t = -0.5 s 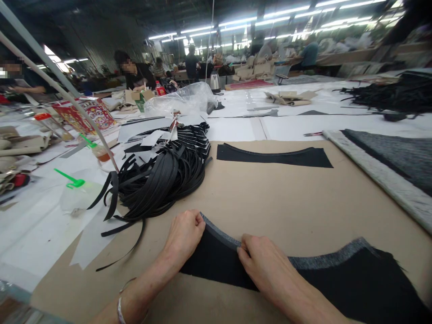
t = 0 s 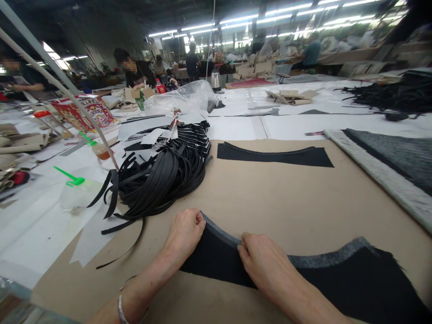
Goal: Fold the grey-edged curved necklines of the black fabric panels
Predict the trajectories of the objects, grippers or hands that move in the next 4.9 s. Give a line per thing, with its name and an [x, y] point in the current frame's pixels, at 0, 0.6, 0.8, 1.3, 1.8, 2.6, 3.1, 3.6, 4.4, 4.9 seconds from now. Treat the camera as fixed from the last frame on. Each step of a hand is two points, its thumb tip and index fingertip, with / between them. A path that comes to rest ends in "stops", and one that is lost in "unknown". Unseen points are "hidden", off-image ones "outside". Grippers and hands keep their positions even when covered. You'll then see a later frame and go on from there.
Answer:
black fabric panel with grey-edged neckline: [290, 280] [292, 281] [293, 283] [269, 279] [271, 278] [283, 282] [295, 281] [301, 282] [302, 284] [272, 276]
narrow black fabric strip: hidden hidden hidden [249, 253] [265, 260] [274, 263] [281, 263] [283, 265] [282, 265] [272, 263]
left hand: [198, 222]/[201, 227] [199, 217]/[196, 219] [201, 225]/[210, 226] [221, 261]/[244, 250] [217, 265]/[250, 252] [249, 280]/[275, 263] [256, 283]/[290, 269] [260, 282]/[295, 273] [256, 281]/[295, 273] [295, 296]/[324, 279]
right hand: [244, 245]/[245, 258] [244, 246]/[244, 255] [244, 246]/[244, 255] [257, 246]/[267, 261] [278, 259]/[286, 270] [280, 259]/[289, 268] [330, 270]/[341, 278] [331, 270]/[337, 276] [334, 272]/[336, 278] [335, 274]/[338, 274]

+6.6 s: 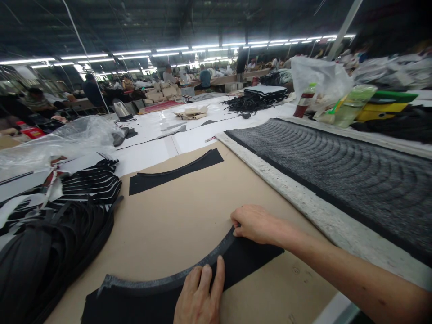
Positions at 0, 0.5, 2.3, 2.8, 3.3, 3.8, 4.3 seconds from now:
black fabric panel with grey-edged neckline: [180, 292] [191, 289] [197, 282] [187, 293] [152, 321] [159, 320] outside
narrow black fabric strip: [181, 281] [189, 277] [195, 272] hidden hidden hidden hidden
left hand: [204, 287]/[220, 259] [226, 273]/[236, 241] [237, 267]/[239, 238] [243, 264]/[237, 250] outside/[92, 316] outside/[89, 321] outside
right hand: [239, 233]/[240, 231] [238, 232]/[241, 222] [247, 214]/[240, 204] [244, 231]/[237, 223] unknown

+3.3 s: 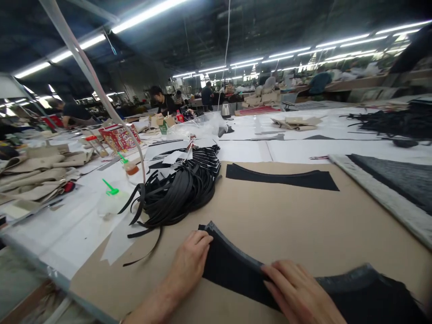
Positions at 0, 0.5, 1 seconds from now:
black fabric panel with grey-edged neckline: [260, 284] [263, 289] [266, 300]
left hand: [207, 245]/[218, 243] [198, 250]/[212, 244] [196, 252]/[208, 247]

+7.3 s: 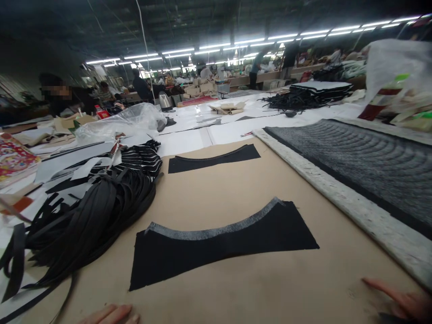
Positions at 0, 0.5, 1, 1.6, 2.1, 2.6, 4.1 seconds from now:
black fabric panel with grey-edged neckline: [219, 246] [219, 246] [219, 246] [226, 247] [229, 245] [222, 249] [227, 241]
narrow black fabric strip: hidden hidden [335, 266] [335, 266] hidden hidden outside

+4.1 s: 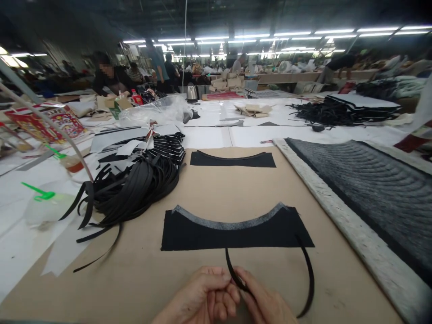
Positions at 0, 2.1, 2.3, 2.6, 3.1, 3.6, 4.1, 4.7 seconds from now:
black fabric panel with grey-edged neckline: [231, 237] [231, 237] [231, 237] [231, 237] [231, 237] [231, 237] [232, 231] [222, 230]
narrow black fabric strip: [253, 295] [227, 253] [222, 246] [223, 242] [224, 242] [226, 238] [228, 237] [224, 234]
left hand: [233, 275]/[237, 291] [184, 212]/[179, 220] [177, 212]/[176, 215] [175, 210]/[177, 212] [177, 211]/[178, 212] [177, 211]/[178, 213] [177, 211]/[178, 214] [184, 210]/[189, 217]

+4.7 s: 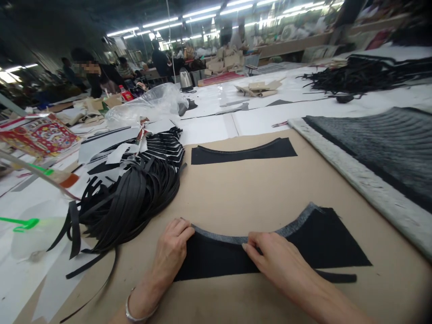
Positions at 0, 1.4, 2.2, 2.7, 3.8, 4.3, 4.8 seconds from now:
black fabric panel with grey-edged neckline: [240, 257] [248, 258] [264, 256] [279, 255] [264, 253] [261, 254] [264, 257]
narrow black fabric strip: [241, 247] [245, 247] [255, 244] [273, 243] [258, 246] [256, 248] [260, 248]
left hand: [187, 230]/[195, 237] [225, 264]/[243, 248] [224, 265]/[253, 250] [254, 264]/[276, 248] [276, 261]/[301, 243] [282, 259]/[301, 243] [290, 255]/[311, 235]
right hand: [251, 243]/[256, 258] [254, 241]/[258, 247] [296, 239]/[303, 249] [294, 239]/[295, 243] [322, 226]/[322, 225] [318, 226]/[319, 220] [333, 217]/[329, 216]

